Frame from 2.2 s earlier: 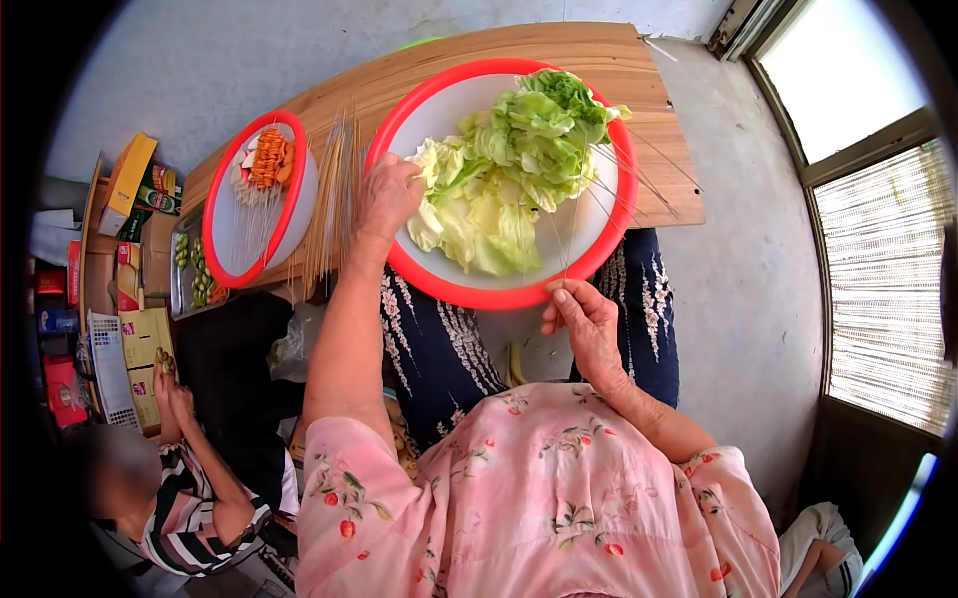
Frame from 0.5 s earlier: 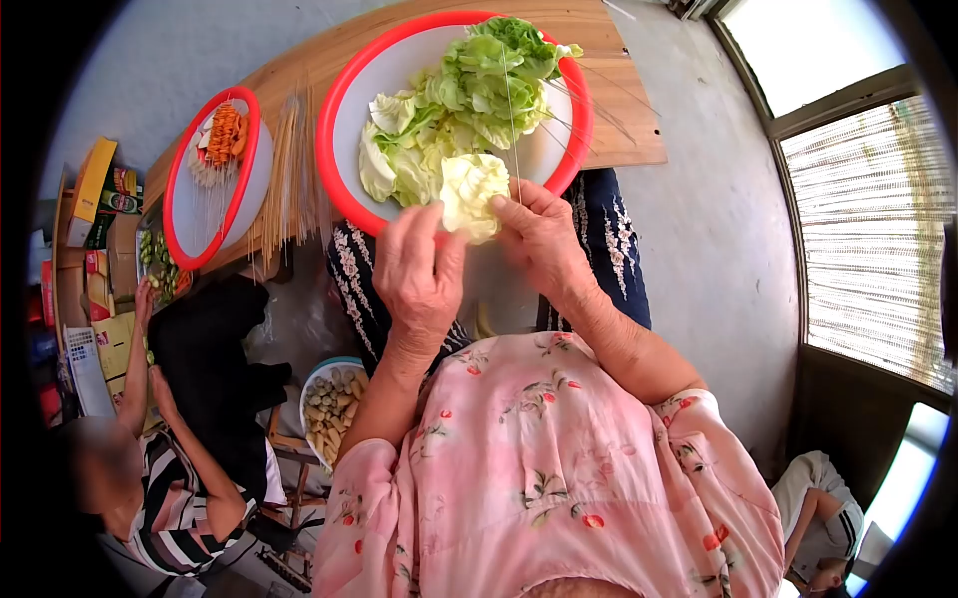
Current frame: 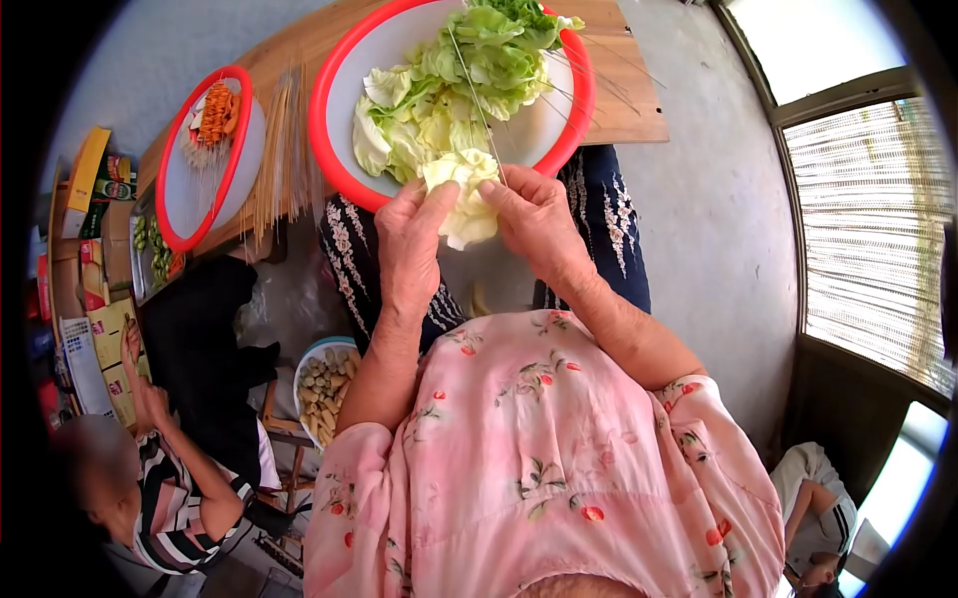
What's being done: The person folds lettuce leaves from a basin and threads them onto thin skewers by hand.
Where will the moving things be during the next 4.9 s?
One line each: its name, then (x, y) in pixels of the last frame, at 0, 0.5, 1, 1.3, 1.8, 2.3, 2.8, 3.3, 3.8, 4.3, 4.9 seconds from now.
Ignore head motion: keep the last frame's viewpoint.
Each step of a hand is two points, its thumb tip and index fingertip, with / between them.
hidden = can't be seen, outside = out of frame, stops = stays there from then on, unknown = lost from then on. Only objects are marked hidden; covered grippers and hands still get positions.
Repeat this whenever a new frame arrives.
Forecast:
thin metal skewer: (477, 105) (488, 90) (472, 185) (460, 198) (451, 197) (442, 202) (445, 199) (451, 196) (451, 195) (448, 200) (467, 201)
pale yellow lettuce leaf: (463, 194) (446, 180) (377, 146) (375, 151) (394, 160) (390, 164) (417, 172) (421, 172) (411, 170) (390, 168) (379, 168)
left hand: (450, 183)/(457, 169) (436, 175)/(443, 159) (363, 155)/(368, 141) (360, 158)/(369, 145) (381, 167)/(385, 156) (383, 170)/(368, 156) (406, 178)/(386, 161) (407, 180)/(383, 165) (401, 172)/(380, 145) (379, 169)/(361, 142) (349, 175)/(368, 155)
right hand: (486, 181)/(472, 181) (515, 165)/(493, 158) (537, 237)/(525, 217) (528, 245)/(516, 226) (523, 250)/(513, 236) (510, 259)/(495, 249) (506, 254)/(491, 243) (509, 251)/(493, 237) (518, 249)/(503, 231) (519, 251)/(505, 230) (540, 252)/(525, 229)

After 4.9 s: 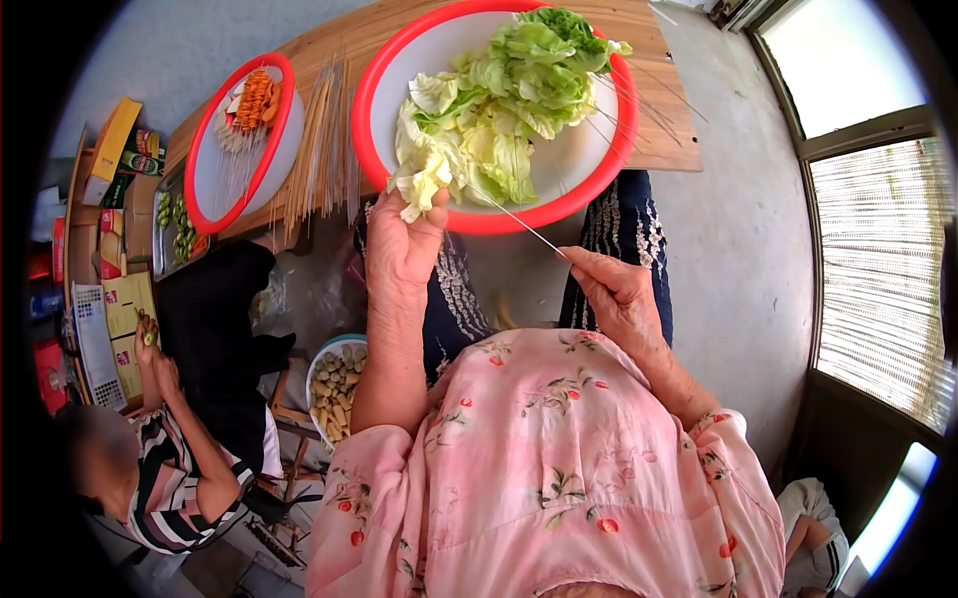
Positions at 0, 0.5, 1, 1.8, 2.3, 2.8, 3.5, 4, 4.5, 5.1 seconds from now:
thin metal skewer: (512, 217) (514, 223) (513, 232) (502, 225) (500, 222) (518, 205) (526, 204) (570, 117) (570, 128) (550, 143)
pale yellow lettuce leaf: (425, 175) (427, 177) (439, 183) (463, 194) (480, 201) (520, 198) (528, 201) (562, 122) (566, 136) (546, 151)
pale green lettuce leaf with white rib: (434, 94) (434, 94) (434, 94) (434, 94) (434, 94) (434, 94) (432, 90) (491, 137) (538, 171) (500, 186)
left hand: (395, 179)/(415, 160) (407, 180)/(421, 161) (430, 181)/(434, 161) (456, 196)/(438, 169) (474, 201)/(462, 175) (503, 199)/(489, 167) (461, 123)/(442, 95) (501, 217)/(503, 175) (536, 247)/(551, 218) (474, 186)/(488, 176)
right hand: (579, 273)/(567, 250) (583, 274)/(572, 254) (577, 280)/(567, 263) (564, 291)/(551, 280) (556, 276)/(543, 266) (561, 252)/(547, 241) (570, 254)/(558, 240) (581, 188)/(563, 177) (573, 199)/(562, 181) (558, 207)/(543, 195)

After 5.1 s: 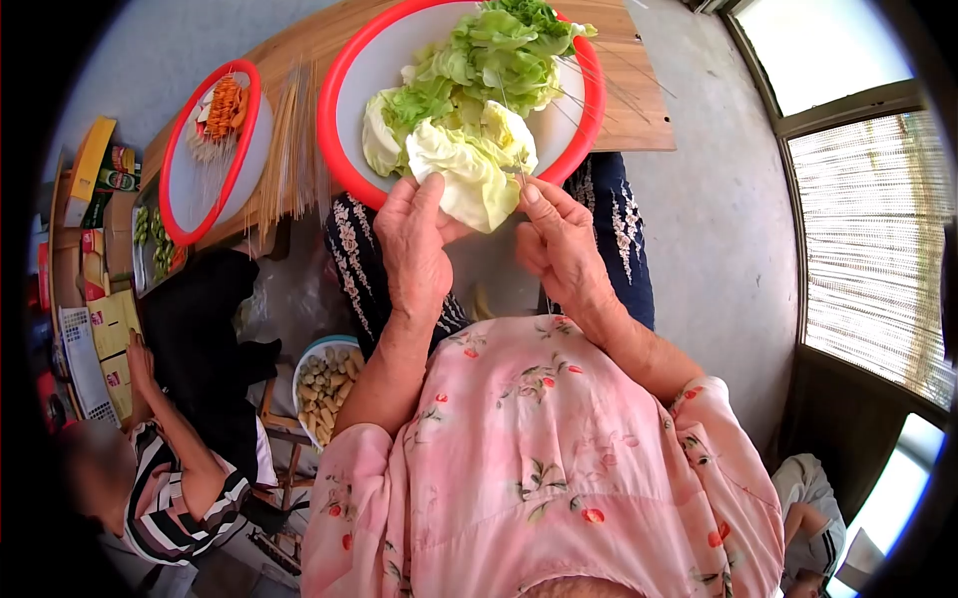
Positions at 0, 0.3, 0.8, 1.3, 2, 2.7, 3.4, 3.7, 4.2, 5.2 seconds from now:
thin metal skewer: (512, 127) (534, 119) (505, 118) (495, 114) (503, 149) (465, 198) (455, 204) (453, 203) (455, 198) (447, 187)
pale yellow lettuce leaf: (509, 136) (530, 116) (504, 125) (498, 127) (509, 167) (470, 212) (462, 217) (463, 213) (465, 206) (457, 193)
pale green lettuce leaf with white rib: (463, 173) (459, 177) (464, 183) (489, 199) (387, 151) (382, 132) (400, 144) (411, 151) (434, 153) (406, 154)
left hand: (436, 175)/(451, 165) (442, 181)/(450, 163) (449, 181)/(452, 165) (477, 190)/(480, 178) (383, 159)/(379, 139) (381, 141)/(378, 120) (402, 154)/(391, 131) (409, 163)/(392, 139) (431, 169)/(413, 139) (414, 164)/(404, 146)
right hand: (523, 191)/(509, 180) (521, 195)/(522, 175) (514, 214)/(516, 203) (507, 203)/(510, 191) (543, 227)/(535, 206) (527, 254)/(514, 243) (515, 259)/(498, 257) (515, 256)/(497, 257) (515, 248)/(498, 256) (511, 235)/(504, 216)

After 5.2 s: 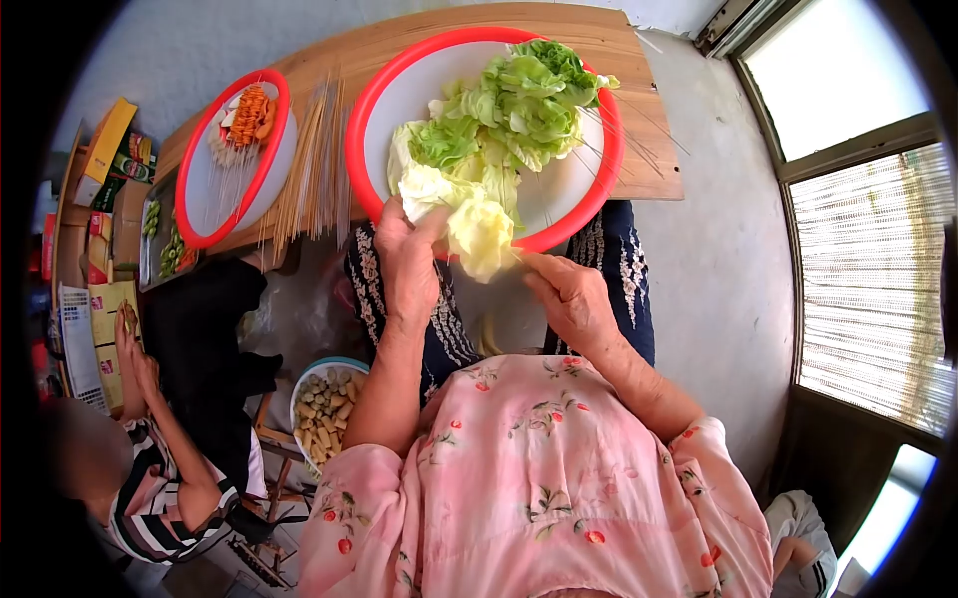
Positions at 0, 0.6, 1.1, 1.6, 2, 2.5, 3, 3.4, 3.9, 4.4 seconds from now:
thin metal skewer: (472, 227) (516, 108) (557, 69) (566, 71) stops
pale yellow lettuce leaf: (482, 235) (519, 106) (566, 68) stops
pale green lettuce leaf with white rib: (436, 191) (466, 73) (524, 41) stops
thin metal skewer: hidden hidden hidden hidden hidden hidden (318, 176) (465, 153) (560, 215) (553, 237)
left hand: (445, 204)/(435, 184) (437, 165)/(423, 151) (448, 175)/(439, 162) (432, 178)/(429, 166) (337, 197)/(341, 191) (334, 248)/(339, 251) (315, 250)/(316, 256) (423, 270)/(431, 275) (423, 181)/(407, 174) (409, 164)/(401, 154)
right hand: (530, 279)/(525, 261) (582, 148)/(574, 139) (618, 95)/(619, 103) (611, 90)/(613, 76) (516, 208)/(512, 195) (512, 206)/(511, 195) (513, 205)/(513, 195) (507, 214)/(519, 161) (528, 211)/(536, 188) (523, 244)/(527, 223)

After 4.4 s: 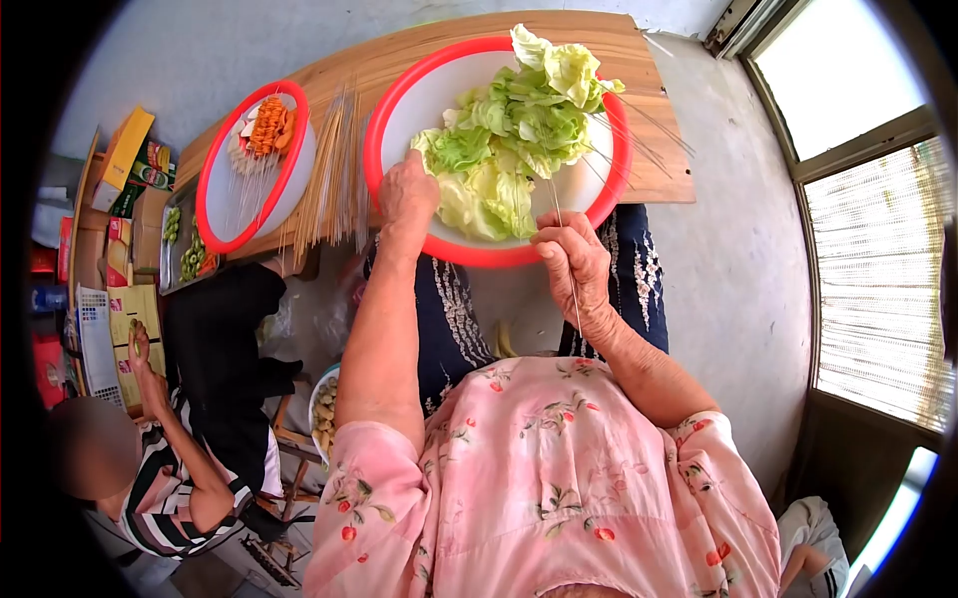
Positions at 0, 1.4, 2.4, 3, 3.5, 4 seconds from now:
thin metal skewer: (563, 239) (561, 207) (577, 220) stops
long pale lettuce leaf: (428, 167) (525, 244) (542, 257) stops
bright green lettuce leaf: (457, 149) (457, 149) (446, 139) (416, 122) (448, 123) (460, 110)
left hand: (424, 171)/(416, 162) (511, 256)/(518, 237) (431, 167)/(425, 146) (387, 125)/(386, 116) (418, 134)/(422, 122) (451, 143)/(460, 126)
right hand: (533, 246)/(537, 225) (544, 204)/(548, 183) (573, 241)/(569, 224) stops

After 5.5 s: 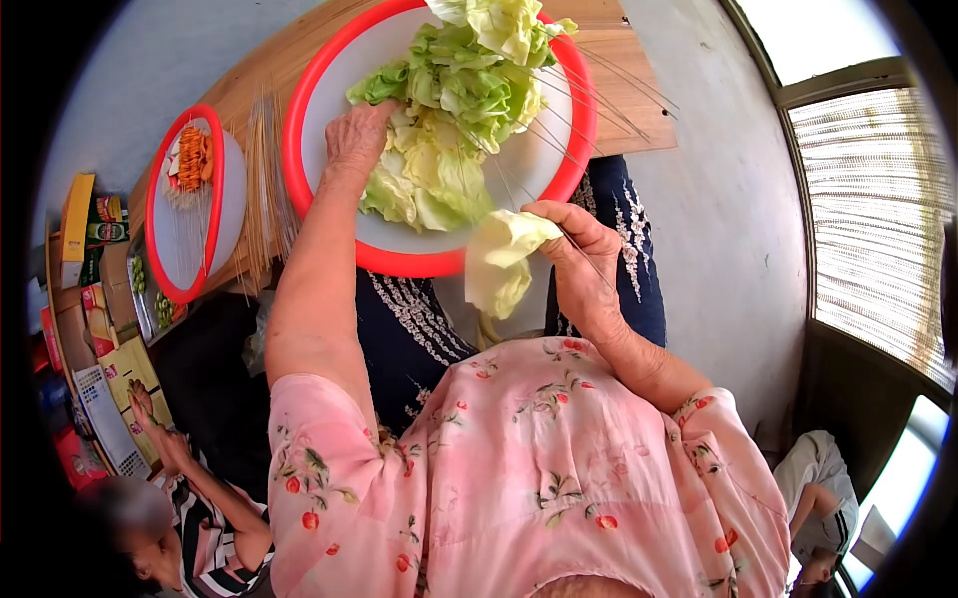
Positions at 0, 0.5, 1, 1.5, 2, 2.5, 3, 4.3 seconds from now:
thin metal skewer: (545, 214) (537, 214) (536, 215) (527, 231) (532, 231) (532, 235) stops
long pale lettuce leaf: (504, 257) (503, 263) (501, 265) (491, 276) (496, 277) stops
small pale lettuce piece: hidden hidden hidden (348, 164) (323, 123) (339, 113) (339, 113) hidden
left hand: (378, 122)/(397, 104) (378, 125)/(398, 108) (356, 136)/(366, 120) (336, 150)/(331, 139) (308, 150)/(308, 128) (376, 141)/(394, 120) (381, 137)/(386, 115) (351, 117)/(353, 116)
right hand: (537, 230)/(525, 213) (538, 234)/(527, 216) (532, 236)/(519, 221) (518, 248)/(505, 231) (523, 250)/(509, 233) stops

